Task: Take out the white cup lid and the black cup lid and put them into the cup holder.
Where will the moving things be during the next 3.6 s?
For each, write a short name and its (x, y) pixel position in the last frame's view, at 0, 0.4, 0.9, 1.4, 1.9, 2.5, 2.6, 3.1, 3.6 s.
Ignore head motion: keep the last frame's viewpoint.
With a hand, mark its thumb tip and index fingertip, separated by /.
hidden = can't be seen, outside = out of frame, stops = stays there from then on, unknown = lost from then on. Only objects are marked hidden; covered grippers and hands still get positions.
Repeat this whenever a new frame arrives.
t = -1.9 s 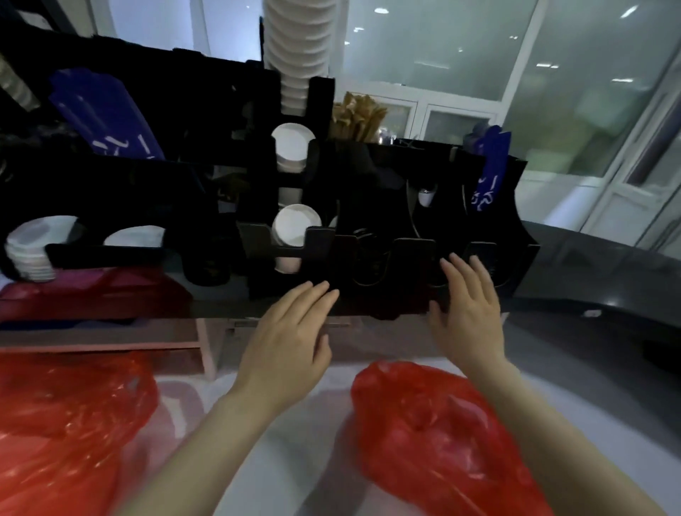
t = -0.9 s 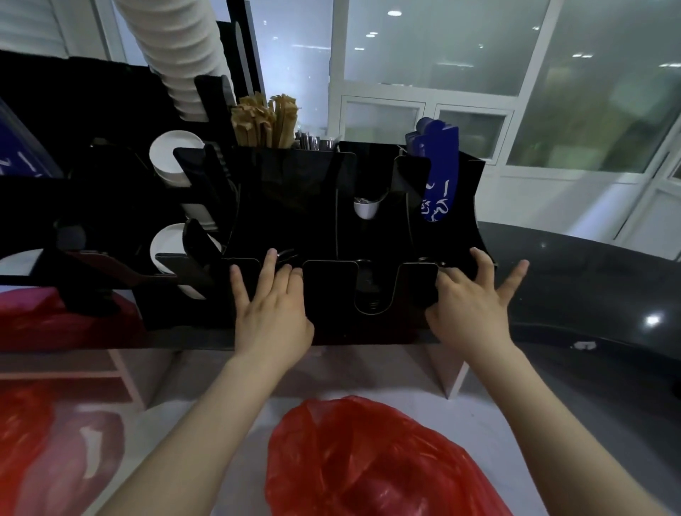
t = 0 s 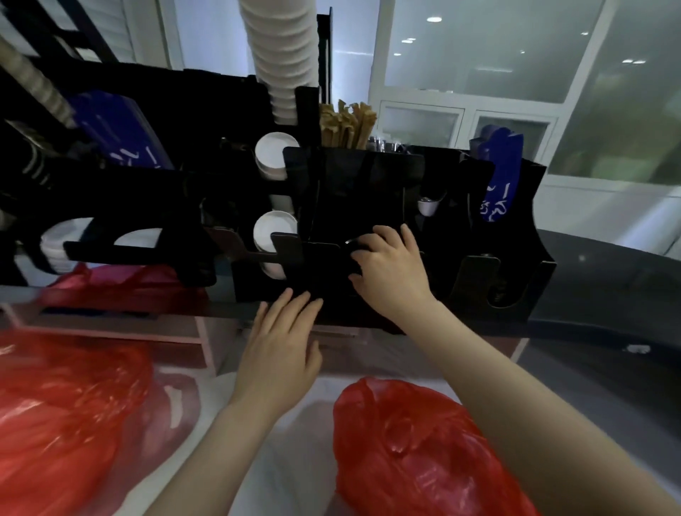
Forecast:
black cup lid: (355, 247) (353, 250) (362, 218) (348, 273) (155, 293) (196, 242) (199, 241) (210, 240) (210, 240)
left hand: (312, 345)/(316, 300) (290, 342)/(296, 299) (289, 337)/(295, 298) (258, 341)/(265, 300) (140, 365)/(144, 304) (63, 353)/(67, 296) (57, 351)/(62, 296) (70, 353)/(81, 299) (68, 358)/(76, 301)
right hand: (354, 272)/(352, 256) (355, 277)/(359, 254) (362, 237)/(367, 216) (354, 298)/(359, 275) (171, 313)/(174, 282) (200, 262)/(201, 255) (206, 266)/(203, 258) (209, 281)/(210, 239) (188, 299)/(188, 244)

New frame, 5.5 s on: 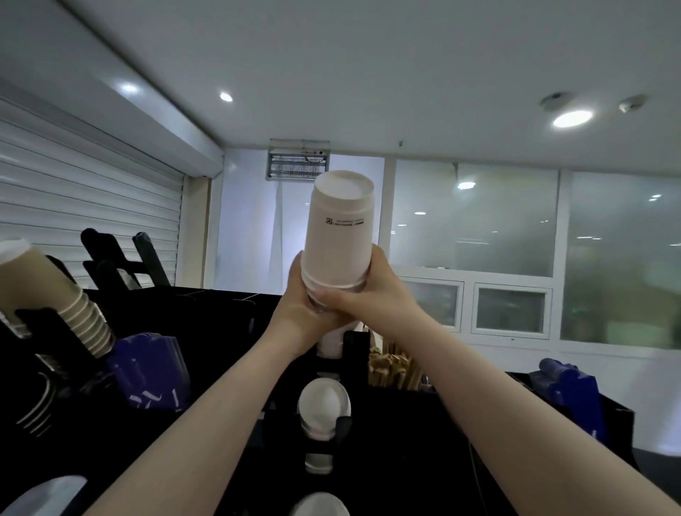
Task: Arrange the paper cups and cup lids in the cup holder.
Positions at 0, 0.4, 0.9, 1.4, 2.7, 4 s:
stack of white paper cups: (338, 229) (336, 231) (361, 171) (336, 339) outside (312, 509)
left hand: (355, 314)/(329, 255) (358, 320)/(339, 284) (340, 313)/(291, 241) (332, 441)/(308, 340) (239, 515)/(249, 466) (340, 348)/(316, 287)
right hand: (312, 292)/(345, 244) (310, 278)/(349, 244) (311, 234)/(367, 188) (316, 318)/(352, 249) outside/(291, 440) (332, 341)/(345, 301)

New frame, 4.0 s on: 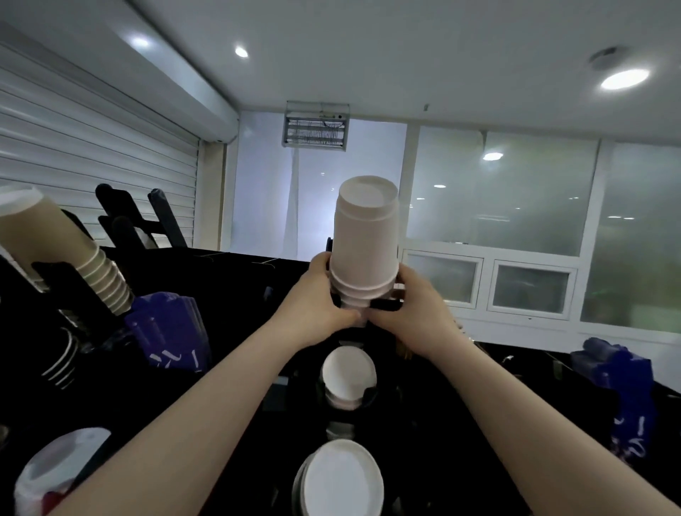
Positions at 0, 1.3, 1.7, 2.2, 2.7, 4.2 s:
stack of white paper cups: (365, 234) (367, 225) (418, 161) (450, 138) (384, 193) (378, 238)
left hand: (367, 318)/(342, 252) (379, 271)/(359, 284) (408, 231)/(368, 181) (387, 229)/(347, 146) (376, 273)/(368, 213) (350, 312)/(336, 292)
right hand: (359, 310)/(372, 268) (361, 314)/(377, 276) (384, 249)/(390, 215) (452, 147)/(525, 61) (374, 198)/(394, 150) (356, 316)/(368, 316)

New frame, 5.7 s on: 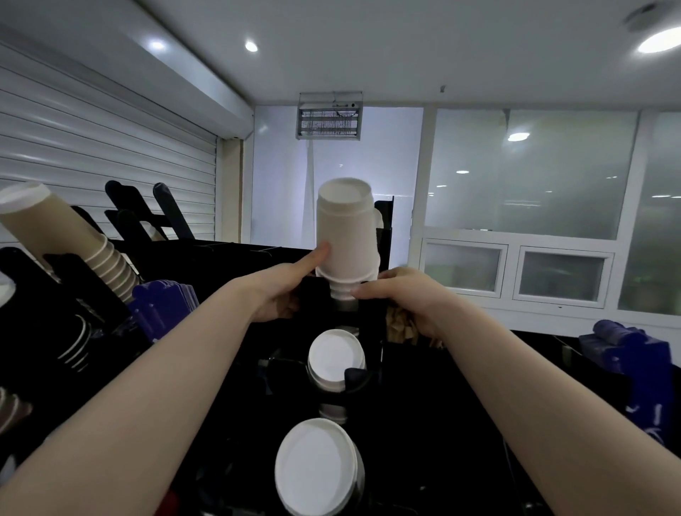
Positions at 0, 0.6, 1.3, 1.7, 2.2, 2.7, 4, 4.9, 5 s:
stack of white paper cups: (347, 232) (363, 181) (334, 297) (340, 322) (339, 327) (354, 294) stops
left hand: (336, 249)/(334, 288) (353, 206)/(348, 185) (314, 341)/(326, 331) (311, 341)/(309, 316) (299, 359)/(277, 314) (281, 460)/(269, 371) outside (6, 269)/(73, 254) (16, 241)/(71, 259)
right hand: (349, 298)/(357, 299) (355, 244)/(369, 191) (311, 313)/(333, 245) (314, 348)/(328, 273) (328, 376)/(328, 312) (314, 470)/(312, 399) outside (90, 263)/(94, 267) (94, 263)/(94, 265)

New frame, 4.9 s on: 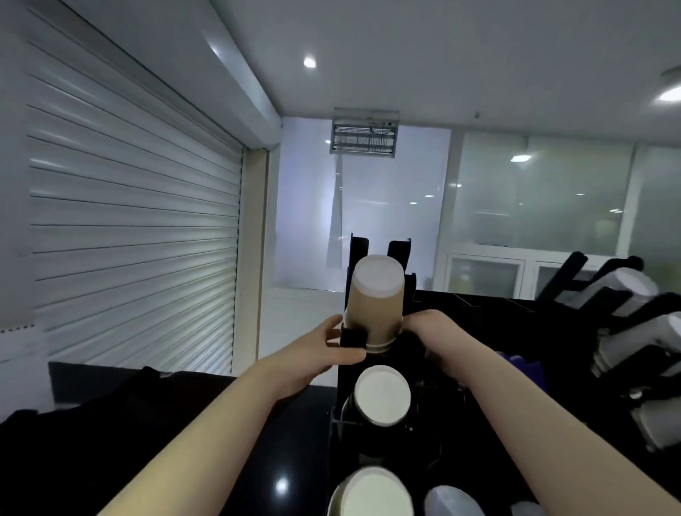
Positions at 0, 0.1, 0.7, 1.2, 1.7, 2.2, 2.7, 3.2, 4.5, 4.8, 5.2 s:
stack of tan paper cups: (376, 296) (379, 295) (376, 296) (405, 230) (413, 186) (388, 216) (381, 233) (377, 270) stops
left hand: (368, 353)/(353, 319) (360, 320)/(369, 329) (354, 320)/(360, 340) (386, 260)/(380, 239) (400, 221)/(372, 200) (407, 285)/(356, 233) (403, 286)/(345, 233) (403, 287)/(345, 235) outside outside outside
right hand: (396, 333)/(394, 337) (397, 332)/(394, 334) (398, 331)/(391, 329) (422, 286)/(410, 273) (406, 216)/(428, 137) (377, 214)/(401, 179) (370, 239)/(401, 182) (369, 264)/(359, 253) outside outside outside

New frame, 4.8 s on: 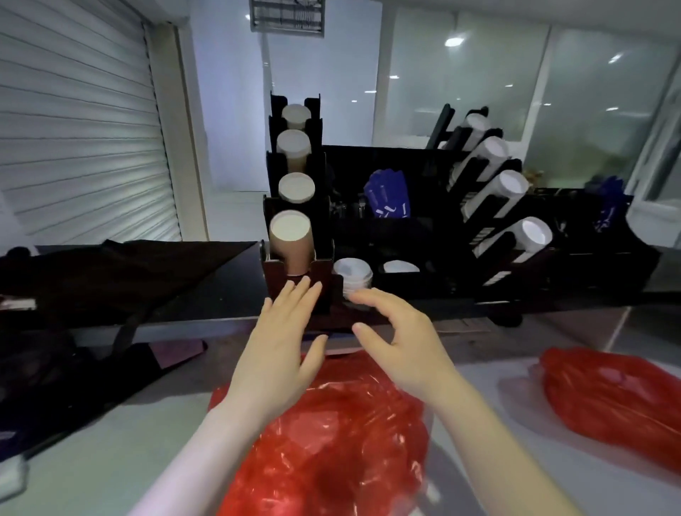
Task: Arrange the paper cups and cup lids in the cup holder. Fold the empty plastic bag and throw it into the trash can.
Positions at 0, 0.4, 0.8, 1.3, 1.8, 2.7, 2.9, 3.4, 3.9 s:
red plastic bag: (330, 442) (330, 442) (330, 442) (330, 442) (330, 442) (330, 442) (368, 472) (379, 481) (440, 464)
left hand: (325, 331)/(322, 277) (378, 345)/(372, 289) (484, 339)/(476, 293) (525, 384)/(509, 347) outside/(410, 490) outside outside outside outside/(416, 510)
right hand: (354, 322)/(344, 291) (426, 338)/(414, 308) (530, 339)/(515, 315) (616, 358)/(599, 334) (538, 475)/(520, 439) (438, 475)/(473, 414) (443, 484)/(421, 457) (475, 479)/(461, 490) (528, 469)/outside

